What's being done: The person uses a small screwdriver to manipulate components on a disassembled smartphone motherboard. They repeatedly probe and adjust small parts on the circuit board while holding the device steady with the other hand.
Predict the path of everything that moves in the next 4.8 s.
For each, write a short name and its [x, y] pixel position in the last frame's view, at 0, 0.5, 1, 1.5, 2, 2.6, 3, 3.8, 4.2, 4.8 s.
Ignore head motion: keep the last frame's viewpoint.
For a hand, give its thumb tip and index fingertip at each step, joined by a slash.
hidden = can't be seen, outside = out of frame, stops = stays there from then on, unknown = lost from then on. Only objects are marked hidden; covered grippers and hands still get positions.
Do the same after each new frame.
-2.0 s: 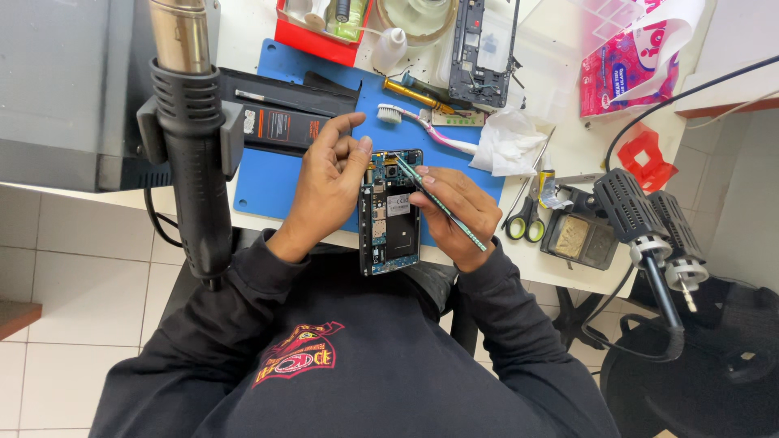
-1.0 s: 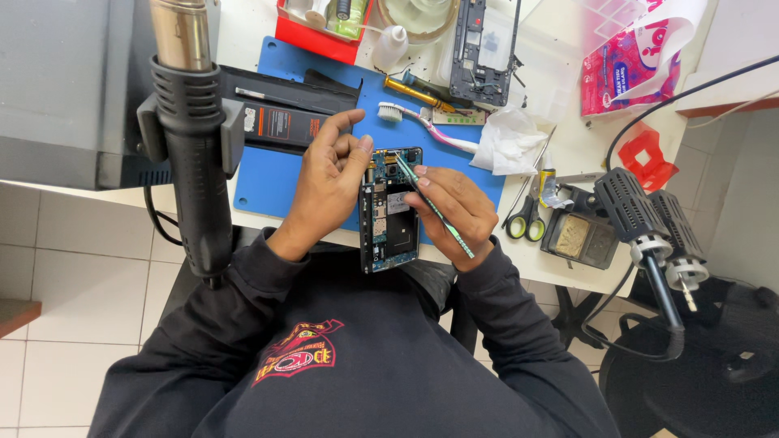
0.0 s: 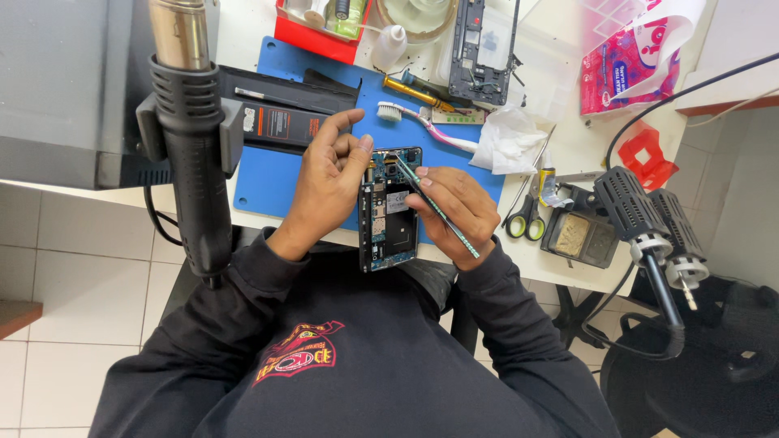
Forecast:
green metal tweezers: [439, 207] [466, 186] [477, 186] [475, 184] [470, 181] [468, 183] [466, 182] [474, 178] [468, 179] [455, 192]
left hand: [364, 141]/[363, 116] [377, 146]/[377, 140] [369, 155]/[389, 153] stops
right hand: [405, 195]/[417, 182] [445, 177]/[452, 167] [449, 173]/[456, 165] [447, 171]/[454, 163] [446, 171]/[452, 164] [440, 172]/[447, 164] [440, 172]/[446, 163] [450, 166]/[454, 159] [442, 168]/[448, 160] [421, 177]/[429, 168]

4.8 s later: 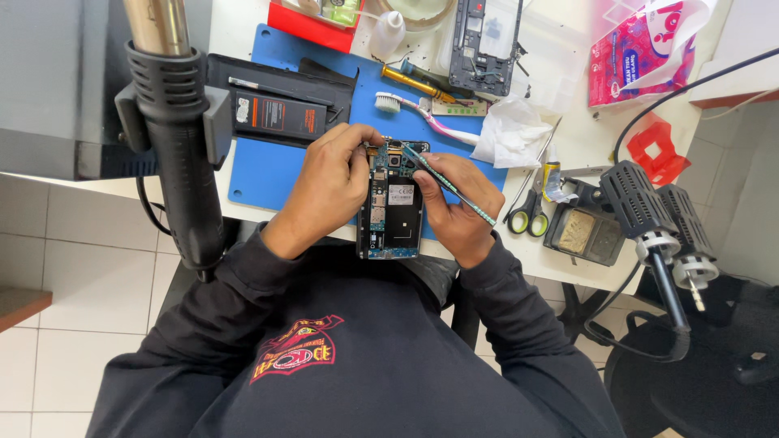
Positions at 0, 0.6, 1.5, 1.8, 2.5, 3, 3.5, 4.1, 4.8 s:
opened smartphone with exposed circuit board: [391, 200] [389, 201] [387, 202] [386, 201] [384, 204] [377, 206] stops
green metal tweezers: [452, 186] [448, 185] [447, 185] [447, 184] [448, 185] [453, 187] [451, 187] [442, 196] [437, 197]

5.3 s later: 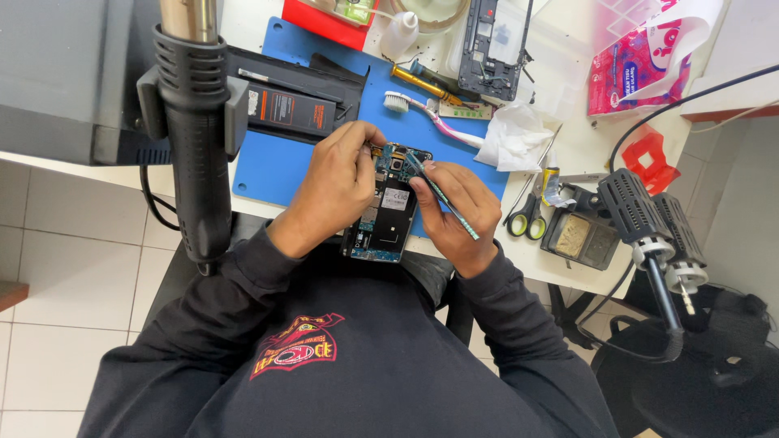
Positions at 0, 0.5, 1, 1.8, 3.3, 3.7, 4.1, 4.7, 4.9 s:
opened smartphone with exposed circuit board: [386, 203] [384, 201] [384, 198] [377, 194] [401, 199] [432, 200] [431, 211] [455, 200] [462, 196]
green metal tweezers: [443, 196] [423, 204] [481, 200] [410, 180] [456, 178] [489, 168] [482, 173] [523, 152] [531, 149]
left hand: [360, 147]/[384, 144] [362, 144]/[375, 120] [370, 144]/[382, 127] [366, 135]/[384, 122] [391, 157]/[396, 148] [422, 162]/[426, 154] [424, 175]/[426, 172] [410, 146]/[415, 124] [363, 122]/[367, 98]
right hand: [413, 179]/[424, 170] [397, 185]/[410, 174] [454, 184]/[448, 171] [401, 165]/[394, 142] [427, 163]/[431, 146] [453, 161]/[456, 148] [445, 173]/[449, 162] [479, 152]/[480, 152] [490, 148]/[491, 147]

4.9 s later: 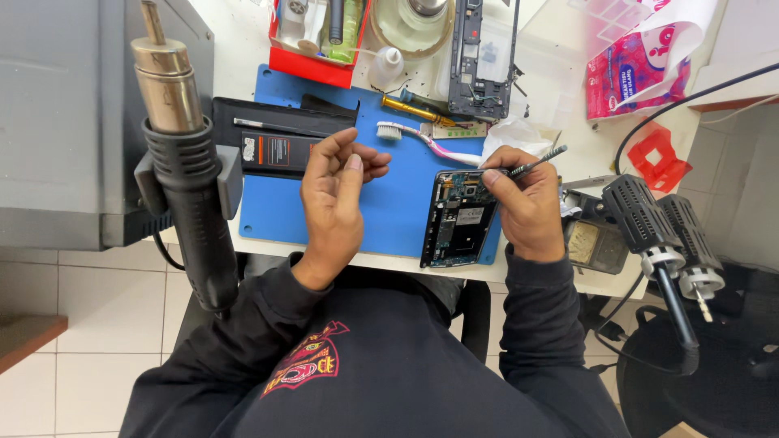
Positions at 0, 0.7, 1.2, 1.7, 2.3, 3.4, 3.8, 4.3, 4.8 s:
opened smartphone with exposed circuit board: [460, 219] [434, 219] [427, 209] [423, 208] [422, 207] [420, 186] [424, 189] [419, 208] [410, 213]
green metal tweezers: [526, 168] [494, 160] [485, 148] [478, 146] [479, 141] [454, 207] [455, 210] [455, 224] [437, 225]
left hand: [354, 160]/[356, 135] [425, 170]/[430, 168] [410, 155]/[418, 160] [422, 154]/[421, 156] [418, 151]/[419, 153] [381, 143]/[385, 148] [383, 158]/[387, 164] [371, 182]/[361, 199] [381, 190]/[373, 186]
right hand: [484, 169]/[486, 167] [449, 166]/[449, 163] [440, 157]/[439, 151] [439, 147]/[434, 148] [430, 146]/[430, 146] [395, 241]/[446, 154] [420, 228]/[455, 159] [422, 246]/[441, 169] [411, 247]/[420, 178]

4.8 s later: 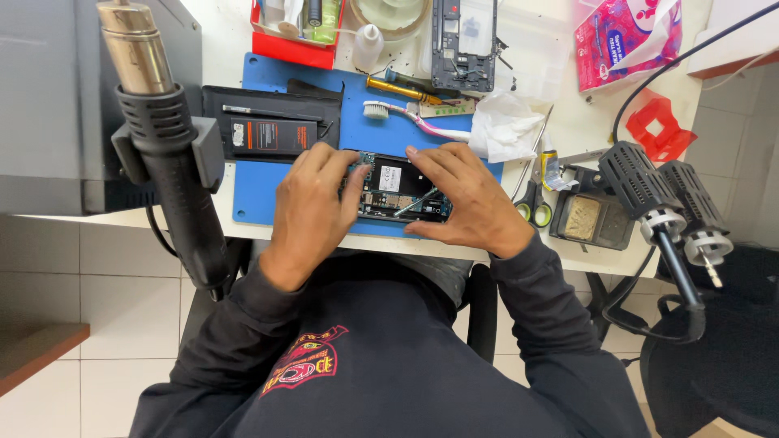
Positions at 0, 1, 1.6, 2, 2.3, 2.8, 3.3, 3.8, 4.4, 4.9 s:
green metal tweezers: [424, 198] [433, 229] [422, 237] [431, 235] [427, 231] [432, 228] [440, 223] [463, 215] [530, 204] [555, 131]
left hand: [365, 166]/[358, 163] [400, 203]/[400, 203] [402, 206]/[400, 205] [402, 214]/[403, 202] [403, 214]/[403, 201] [402, 218]/[405, 205] [401, 203]/[404, 194] [424, 217]/[432, 198] [433, 201]/[438, 182] [417, 184]/[425, 170]
right hand: [400, 224]/[402, 150] [416, 227]/[420, 200] [412, 229]/[421, 203] [417, 240]/[424, 198] [417, 231]/[419, 198] [424, 223]/[418, 204] [434, 213]/[425, 197] [464, 188]/[453, 179] [505, 188]/[479, 169] [513, 115]/[511, 105]

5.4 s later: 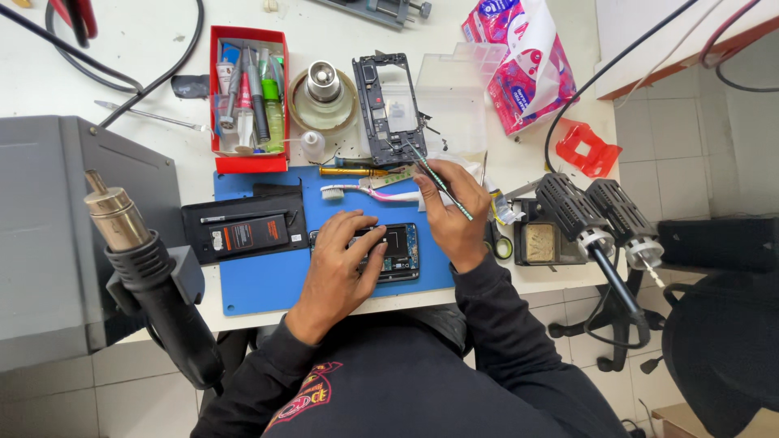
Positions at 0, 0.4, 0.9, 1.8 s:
green metal tweezers: [438, 180] [430, 185] [424, 183] [394, 239]
left hand: [384, 244]/[387, 229] [381, 242]/[384, 228] [381, 243]/[383, 228] [334, 229]/[334, 211]
right hand: [419, 174]/[426, 163] [407, 178]/[415, 169] [404, 176]/[410, 166] [370, 233]/[373, 227]

